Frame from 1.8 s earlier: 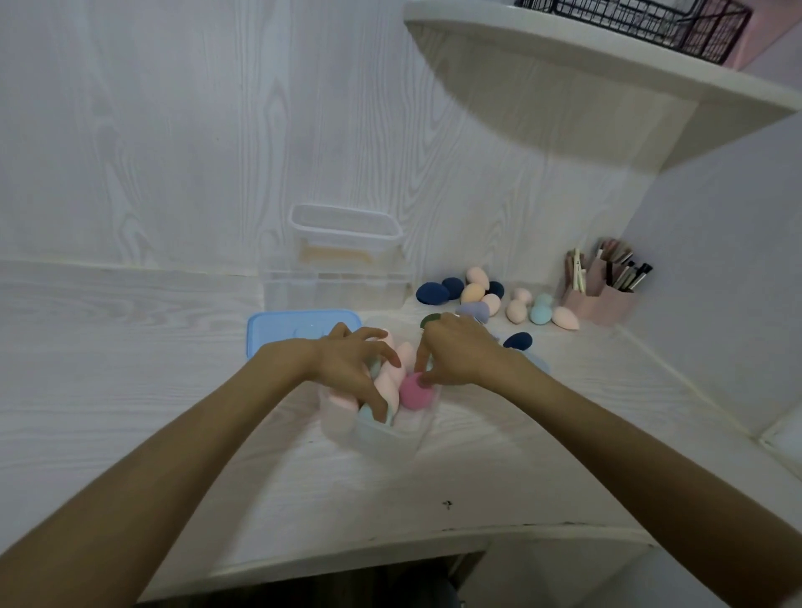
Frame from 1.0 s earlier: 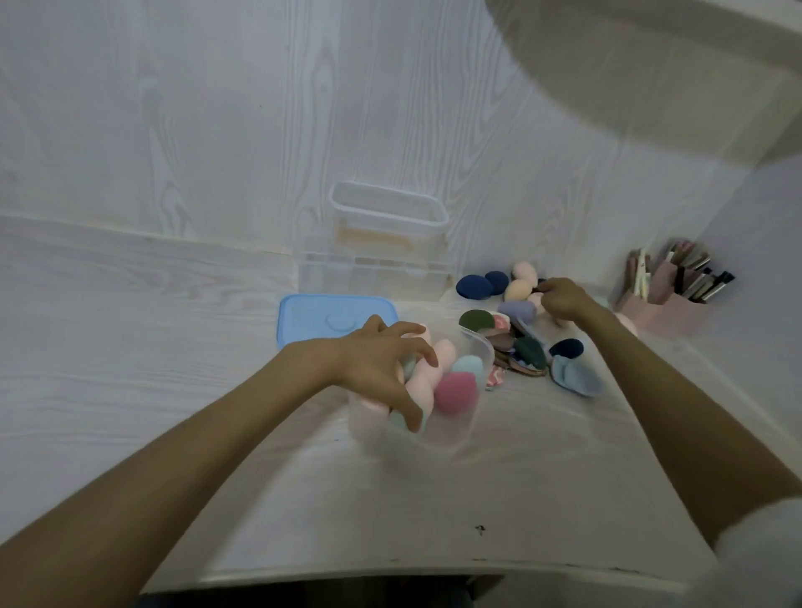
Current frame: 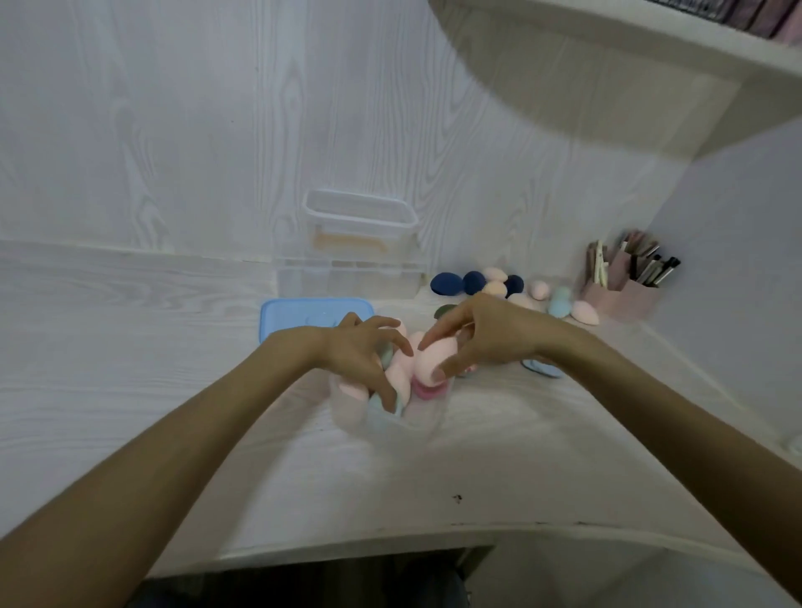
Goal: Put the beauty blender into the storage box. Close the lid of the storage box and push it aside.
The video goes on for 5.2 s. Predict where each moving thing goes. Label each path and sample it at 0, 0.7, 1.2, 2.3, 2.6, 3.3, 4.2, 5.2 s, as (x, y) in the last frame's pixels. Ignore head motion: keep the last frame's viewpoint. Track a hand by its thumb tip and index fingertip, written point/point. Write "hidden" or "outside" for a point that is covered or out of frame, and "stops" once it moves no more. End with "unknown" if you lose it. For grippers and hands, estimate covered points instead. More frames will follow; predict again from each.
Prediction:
clear plastic storage tub: (390, 396) (388, 403) (388, 403) (395, 392) (388, 399) (385, 401) (387, 395) (322, 408)
pale pink beauty blender: (435, 362) (424, 402) (425, 403) (304, 442) stops
cream-pink beauty blender: (520, 301) (520, 301) (520, 301) (450, 303) (412, 402) (408, 412) (264, 446) (264, 446)
left hand: (395, 403)/(417, 349) (396, 403)/(417, 348) (398, 403)/(417, 348) (394, 411)/(416, 350) (389, 402)/(415, 345) (387, 404)/(414, 342) (343, 354)/(332, 360) (262, 326)/(233, 339)
right hand: (431, 375)/(416, 352) (413, 396)/(410, 369) (413, 404)/(418, 368) (460, 307)/(440, 304) (413, 399)/(398, 393) (407, 417)/(399, 402) (436, 387)/(426, 391) (391, 314)/(387, 335)

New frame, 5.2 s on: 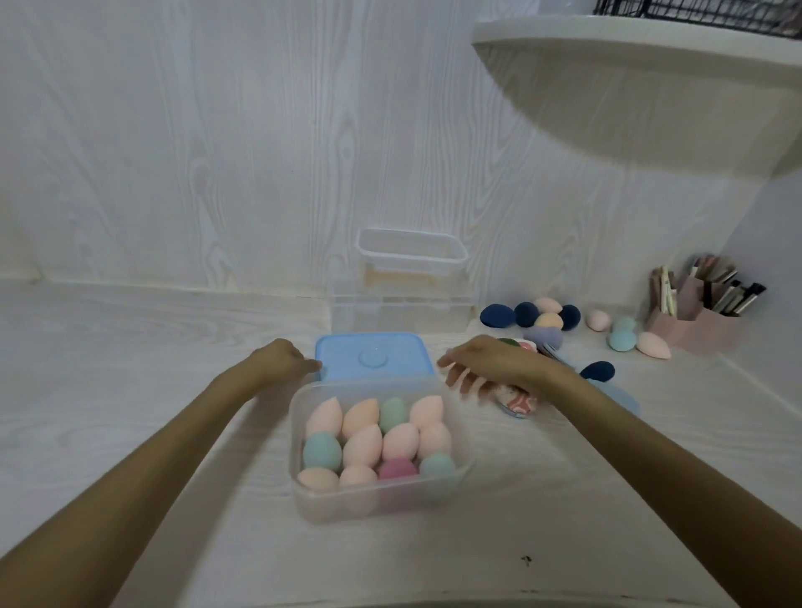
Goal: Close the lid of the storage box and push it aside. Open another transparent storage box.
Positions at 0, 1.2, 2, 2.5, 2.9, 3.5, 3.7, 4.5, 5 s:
clear plastic storage tub: (380, 451) (380, 451) (378, 470) (376, 474) (379, 475) (242, 325) (228, 322) (257, 307) (261, 306)
blue plastic lid: (373, 357) (394, 339) (383, 426) (376, 433) (377, 435) (240, 287) (227, 288) (252, 281) (256, 277)
teal beauty blender: (437, 471) (437, 471) (437, 471) (437, 471) (437, 471) (289, 343) (270, 341) (288, 319) (285, 316)
pale pink beauty blender: (358, 484) (358, 484) (358, 484) (358, 484) (358, 484) (216, 339) (204, 335) (235, 317) (236, 315)
left hand: (317, 364)/(291, 377) (300, 347)/(317, 337) (304, 418)/(306, 385) (298, 444)/(297, 412) (302, 448)/(299, 427) (170, 272)/(173, 298) (176, 288)/(177, 298) (223, 309)/(234, 270) (230, 302)/(244, 248)
right hand: (444, 352)/(440, 373) (482, 328)/(459, 322) (450, 411)/(448, 373) (453, 418)/(441, 379) (451, 434)/(440, 409) (308, 302)/(302, 313) (271, 303)/(273, 310) (285, 298)/(285, 281) (305, 346)/(302, 302)

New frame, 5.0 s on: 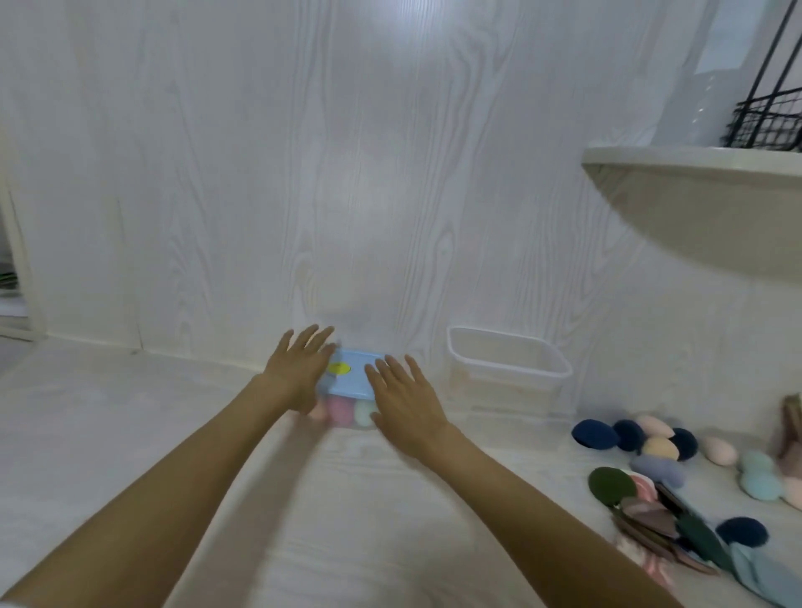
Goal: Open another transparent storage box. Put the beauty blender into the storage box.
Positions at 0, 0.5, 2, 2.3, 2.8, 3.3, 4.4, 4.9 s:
clear box with white-rimmed hinged lid: (506, 372) (508, 370) (519, 489) (518, 491) (521, 491) (516, 492) (539, 497) (541, 494)
navy blue beauty blender: (594, 435) (594, 435) (594, 435) (594, 435) (594, 435) (594, 435) (594, 435) (615, 388)
left hand: (315, 395)/(335, 339) (454, 339)/(433, 351) (522, 572)/(477, 445) (518, 579)/(462, 456) (524, 579)/(465, 453) (490, 563)/(466, 452) (477, 462)/(477, 413) (475, 460)/(482, 416)
right hand: (385, 451)/(385, 401) (575, 360)/(586, 369) (543, 500)/(527, 542) (549, 491)/(549, 543) (558, 491)/(575, 544) (534, 399)/(513, 375) (627, 426)/(622, 407) (613, 393)/(606, 376)

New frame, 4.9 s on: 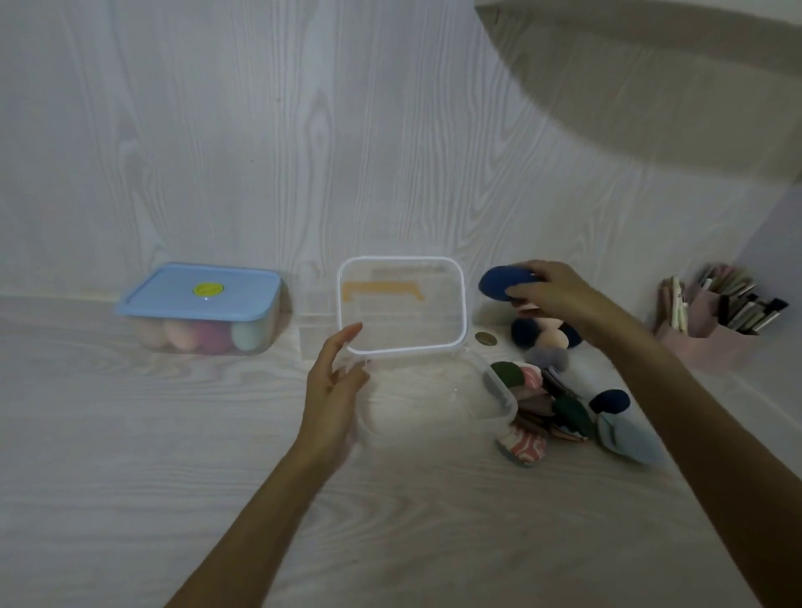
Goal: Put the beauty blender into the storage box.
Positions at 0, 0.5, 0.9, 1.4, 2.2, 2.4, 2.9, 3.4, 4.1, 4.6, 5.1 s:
clear box with white-rimmed hinged lid: (429, 396) (424, 400) (426, 401) (429, 405) (429, 398) (430, 398) (424, 415) stops
navy blue beauty blender: (505, 283) (381, 397) (373, 396) (371, 398) (372, 397) (373, 397) (373, 404) (375, 407) stops
peach beauty blender: (551, 340) (551, 340) (551, 340) (551, 340) (561, 330) (460, 345) (407, 401) stops
navy blue beauty blender: (525, 332) (525, 332) (525, 332) (525, 332) (525, 332) (525, 332) (525, 332) (525, 332) (525, 332) (525, 332) (486, 311)
left hand: (362, 372)/(366, 325) (362, 367)/(385, 367) (382, 384)/(384, 371) (371, 383)/(383, 365) (373, 385)/(382, 367) (371, 385)/(381, 368) (368, 386)/(361, 352) (372, 386)/(411, 369) (395, 390)/(417, 376) (398, 385)/(418, 371) (396, 386)/(417, 370)
right hand: (504, 289)/(500, 272) (373, 395)/(387, 380) (378, 405)/(384, 397) (563, 313)/(546, 307) (557, 314)/(569, 325) (467, 322)/(460, 324) (401, 406)/(409, 381) (400, 416)/(414, 381) (424, 399)/(418, 377) (531, 321)/(537, 320) (485, 319)/(485, 289)

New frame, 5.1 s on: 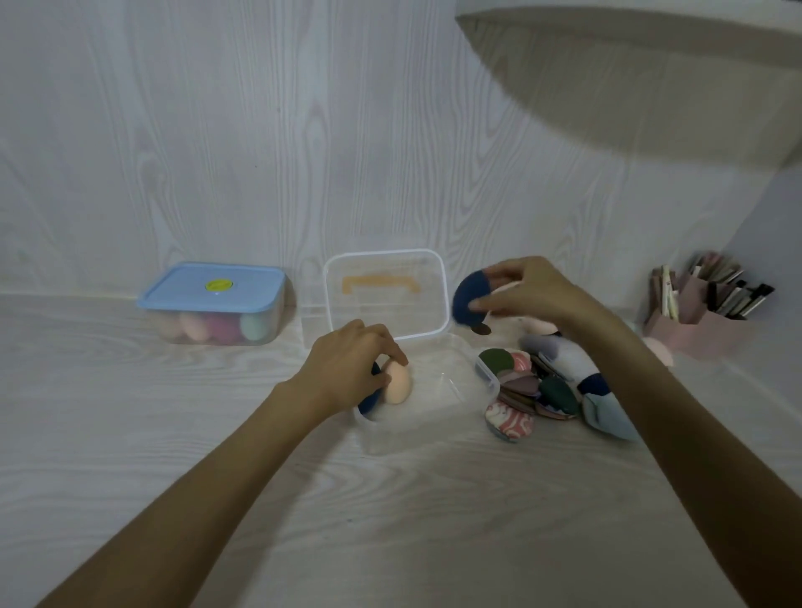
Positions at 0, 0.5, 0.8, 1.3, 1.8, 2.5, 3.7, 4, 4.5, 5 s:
navy blue beauty blender: (370, 392) (369, 398) (371, 396) (366, 397) (363, 400) (364, 409) hidden hidden hidden hidden
navy blue beauty blender: (471, 298) (427, 368) (418, 362) (421, 378) (420, 374) (416, 378) stops
lavender beauty blender: (539, 345) (539, 345) (539, 345) (539, 345) (539, 345) (539, 345) (535, 337) (457, 337) (433, 376) (435, 371)
left hand: (389, 369)/(409, 355) (391, 369)/(409, 355) (388, 369)/(406, 354) (389, 378)/(403, 364) (389, 380)/(401, 365) (403, 376)/(420, 351) (402, 380)/(427, 359) (399, 381)/(426, 361) stops
right hand: (469, 305)/(471, 278) (432, 381)/(428, 351) (412, 377)/(422, 341) (425, 383)/(423, 354) (413, 385)/(437, 380) (418, 376)/(422, 373) (537, 335)/(544, 332) (456, 342)/(458, 310) (439, 355)/(442, 348) (436, 363)/(433, 333)

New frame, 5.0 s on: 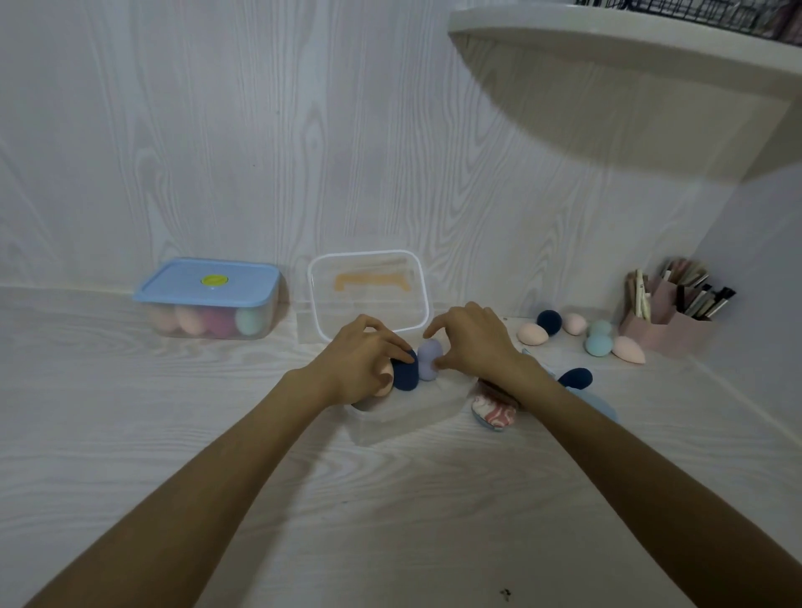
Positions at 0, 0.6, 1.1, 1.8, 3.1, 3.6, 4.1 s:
peach beauty blender: (382, 380) (383, 380) (383, 378) (381, 380) (384, 397) stops
lavender beauty blender: (429, 360) (435, 359) (422, 341) stops
pale pink beauty blender: (533, 333) (533, 333) (527, 332) (445, 360) (428, 365) (430, 358) (430, 357)
navy blue beauty blender: (549, 322) (549, 322) (549, 322) (549, 322) (549, 322) (548, 323) (544, 300)
left hand: (387, 370)/(416, 353) (387, 371)/(416, 350) (391, 370)/(418, 347) (388, 359)/(416, 349) (397, 384)/(429, 356) (398, 377)/(430, 347) (397, 374)/(431, 350)
right hand: (427, 357)/(423, 329) (435, 350)/(433, 333) (528, 334)/(533, 324) (448, 370)/(437, 335) (431, 359)/(431, 346) (561, 330)/(543, 307) (537, 302)/(549, 292)

